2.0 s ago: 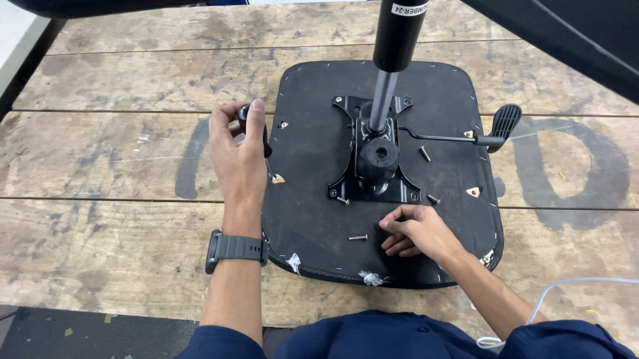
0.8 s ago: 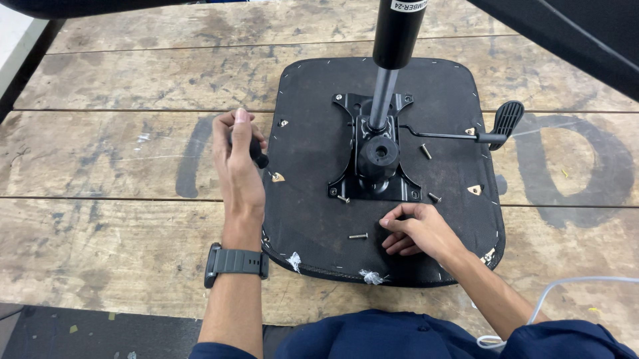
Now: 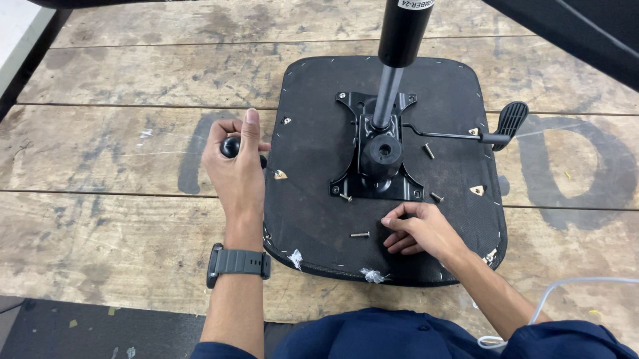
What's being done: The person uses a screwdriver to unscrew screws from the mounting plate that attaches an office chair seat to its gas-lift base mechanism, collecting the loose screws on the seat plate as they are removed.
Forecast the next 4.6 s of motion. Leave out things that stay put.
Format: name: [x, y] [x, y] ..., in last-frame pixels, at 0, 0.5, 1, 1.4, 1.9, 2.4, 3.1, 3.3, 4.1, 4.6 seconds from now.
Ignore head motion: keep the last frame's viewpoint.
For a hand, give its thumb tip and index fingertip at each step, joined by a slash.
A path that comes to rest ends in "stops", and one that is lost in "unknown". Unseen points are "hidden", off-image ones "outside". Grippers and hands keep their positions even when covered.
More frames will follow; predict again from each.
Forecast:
black-handled screwdriver: [249, 156] [260, 138] [257, 156] [267, 145] [275, 143] [254, 150] [244, 152] [245, 148] [243, 155] [253, 144]
left hand: [252, 112]/[252, 134] [256, 105]/[259, 104] [273, 118]/[265, 139] [264, 108]/[273, 121] [293, 118]/[273, 132] [241, 102]/[258, 124] [249, 106]/[242, 121] [230, 106]/[242, 117] [235, 114]/[228, 129] [229, 109]/[249, 117]

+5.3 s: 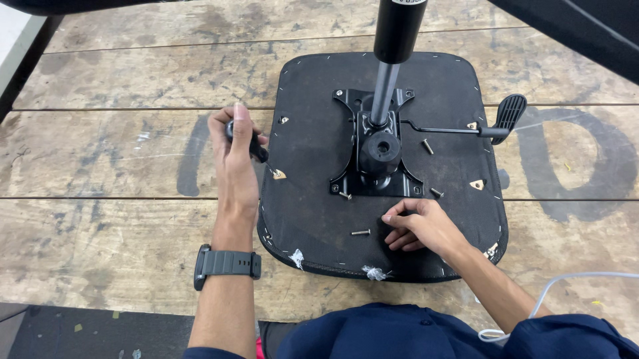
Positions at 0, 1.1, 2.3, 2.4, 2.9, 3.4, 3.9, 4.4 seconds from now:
black-handled screwdriver: [255, 149] [255, 144] [258, 146] [250, 156] [260, 144] [249, 157] [251, 149] [232, 130]
left hand: [237, 109]/[247, 116] [235, 111]/[250, 108] [279, 121]/[256, 134] [273, 116]/[256, 134] [263, 120]/[259, 114] [277, 127]/[255, 144] [253, 120]/[255, 124] [215, 103]/[219, 100]

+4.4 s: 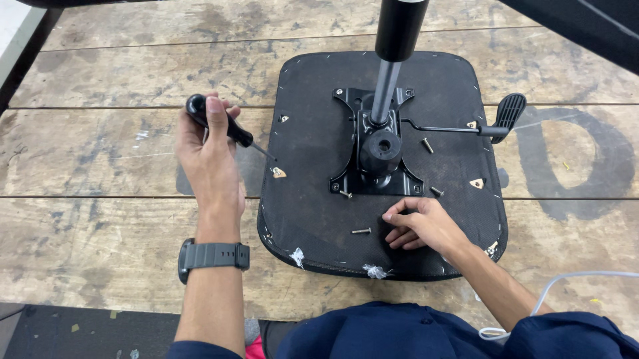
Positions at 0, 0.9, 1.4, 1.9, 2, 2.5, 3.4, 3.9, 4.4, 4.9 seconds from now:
black-handled screwdriver: [233, 129] [253, 92] [251, 94] [263, 85] [266, 85] [267, 84] [269, 77] [265, 81] [278, 80] [256, 81]
left hand: [216, 102]/[219, 98] [249, 59]/[239, 67] [245, 61]/[236, 72] [247, 50]/[254, 59] [261, 50]/[256, 65] [279, 38]/[270, 57] [272, 39]/[257, 55] [262, 30]/[259, 48] [280, 48]/[260, 53] [248, 22]/[249, 48]

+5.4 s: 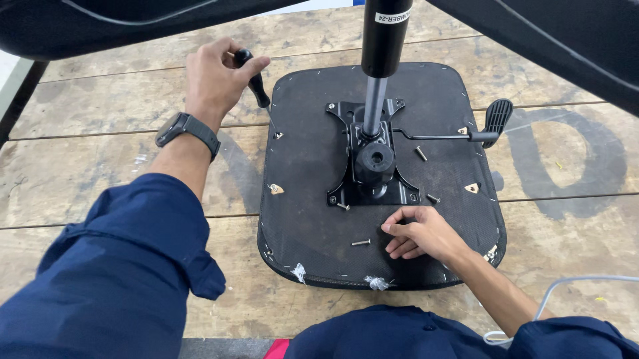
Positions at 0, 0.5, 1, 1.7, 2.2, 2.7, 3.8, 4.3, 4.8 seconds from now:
black-handled screwdriver: [258, 89] [242, 104] [233, 121] [235, 147] [277, 117] [237, 97] [240, 104] [241, 104] [249, 101]
left hand: [260, 61]/[242, 63] [230, 83]/[216, 88] [220, 143]/[212, 137] [217, 132]/[209, 149] [268, 100]/[252, 112] [237, 97]/[210, 79] [248, 96]/[226, 76] [249, 95]/[228, 76] [244, 73]/[234, 67]

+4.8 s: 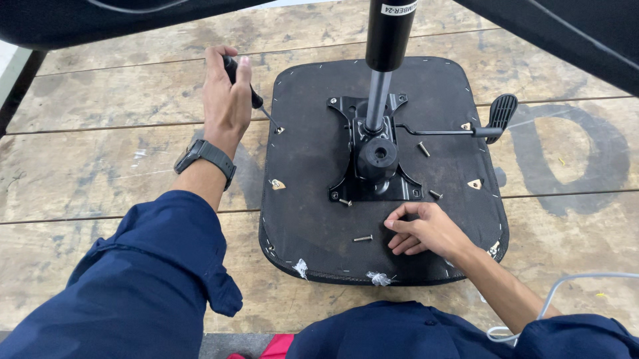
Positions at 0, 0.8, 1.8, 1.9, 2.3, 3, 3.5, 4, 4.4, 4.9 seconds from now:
black-handled screwdriver: [251, 93] [258, 83] [261, 96] [259, 100] [272, 110] [273, 96] [281, 72] [278, 83] [282, 89] [277, 84]
left hand: [246, 63]/[235, 57] [269, 34]/[264, 44] [277, 58]/[268, 77] [277, 62]/[269, 82] [294, 80]/[282, 100] [293, 59]/[285, 79] [284, 56]/[285, 58] [289, 62]/[285, 64] [297, 61]/[283, 75] [267, 64]/[278, 65]
right hand: [387, 221]/[389, 226] [386, 219]/[389, 226] [390, 222]/[393, 227] [390, 223]/[393, 228] [393, 224]/[395, 228] [302, 165]/[315, 153] [243, 96]/[291, 57] [247, 120]/[300, 51] [252, 124]/[311, 55] [245, 129]/[292, 45]

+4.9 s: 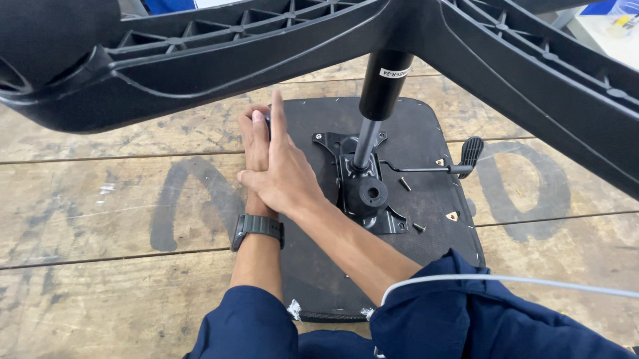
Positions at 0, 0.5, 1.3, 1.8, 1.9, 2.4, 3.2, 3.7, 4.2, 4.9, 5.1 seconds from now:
black-handled screwdriver: [268, 128] [259, 134] [271, 143] [261, 143] [260, 141] [257, 149] [271, 141] [279, 144] [254, 147] [247, 153] [237, 156]
left hand: [260, 110]/[269, 109] [276, 111]/[256, 116] [268, 123]/[277, 122] [277, 123]/[273, 125] [274, 120]/[273, 122] [247, 125]/[258, 122] [287, 130]/[276, 121] [301, 138]/[280, 130] [270, 128]/[254, 128] [248, 123]/[241, 123] [222, 125]/[227, 123]
right hand: [238, 175]/[287, 94] [308, 210]/[304, 197] [384, 250]/[384, 244] [387, 260]/[386, 250] [387, 263]/[384, 250] [391, 262]/[390, 251] [371, 290]/[373, 266] [383, 272]/[386, 259] [452, 274]/[454, 265] [467, 281]/[475, 270] [470, 283]/[476, 269]

